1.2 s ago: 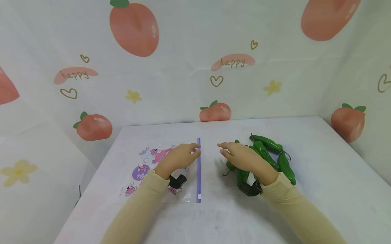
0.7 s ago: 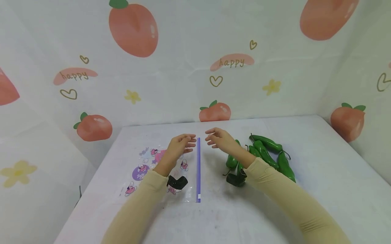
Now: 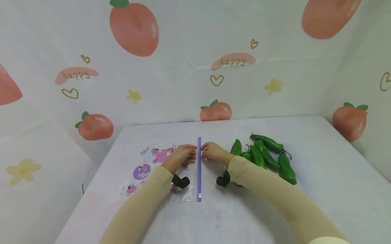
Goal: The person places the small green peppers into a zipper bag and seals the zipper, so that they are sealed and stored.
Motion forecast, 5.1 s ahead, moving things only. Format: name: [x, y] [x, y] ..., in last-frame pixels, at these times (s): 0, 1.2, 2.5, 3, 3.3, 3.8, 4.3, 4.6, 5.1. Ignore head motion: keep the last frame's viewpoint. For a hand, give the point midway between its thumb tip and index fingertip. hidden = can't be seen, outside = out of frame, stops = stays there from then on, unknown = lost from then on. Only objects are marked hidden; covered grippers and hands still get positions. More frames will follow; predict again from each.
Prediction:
left hand: [194, 150] [197, 154] [192, 152] [182, 144] [181, 143] [184, 145] [189, 151] stops

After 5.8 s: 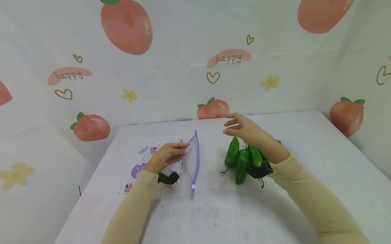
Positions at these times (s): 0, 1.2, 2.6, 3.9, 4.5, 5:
green pepper: [255, 157] [255, 157] [254, 160] [255, 157] [245, 147] [225, 146]
right hand: [223, 123] [254, 143] [253, 161] [255, 159] [245, 148] [228, 149]

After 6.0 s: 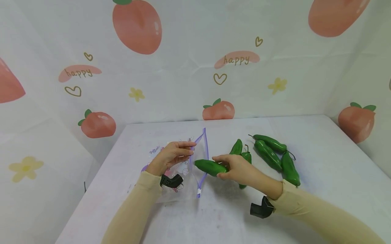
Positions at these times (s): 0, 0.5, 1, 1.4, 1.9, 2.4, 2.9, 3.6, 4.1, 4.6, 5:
green pepper: [211, 167] [207, 171] [203, 174] [199, 173] [196, 171] [192, 171] [189, 171] stops
right hand: [213, 168] [210, 173] [208, 176] [207, 173] [206, 168] [201, 167] [199, 168] [202, 163] [210, 148] [225, 138] [233, 142]

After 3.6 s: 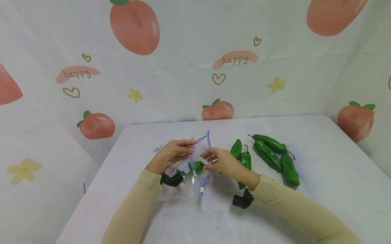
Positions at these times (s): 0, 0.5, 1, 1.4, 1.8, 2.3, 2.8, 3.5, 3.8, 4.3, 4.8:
green pepper: [245, 165] [245, 165] [245, 165] [245, 165] [245, 165] [243, 170] [245, 172] [248, 170] [248, 169] [252, 166] [254, 161]
right hand: [201, 164] [209, 149] [224, 138] [232, 142] [241, 157] [241, 163] [242, 164] [246, 165] [247, 165] [249, 162] [253, 158]

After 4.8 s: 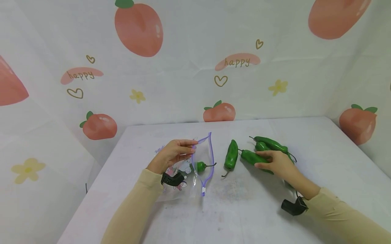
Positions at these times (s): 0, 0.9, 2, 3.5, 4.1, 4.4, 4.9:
green pepper: [257, 161] [259, 148] [235, 165] [220, 173] [215, 170] [211, 169] [205, 169]
right hand: [254, 160] [257, 147] [234, 166] [221, 174] [217, 173] [216, 174] [211, 173]

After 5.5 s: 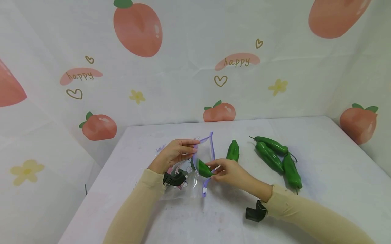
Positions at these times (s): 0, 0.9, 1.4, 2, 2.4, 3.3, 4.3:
green pepper: [233, 152] [233, 152] [233, 152] [233, 152] [233, 152] [231, 155] [225, 156]
right hand: [207, 173] [205, 179] [206, 176] [217, 155] [228, 143] [229, 153] [230, 159]

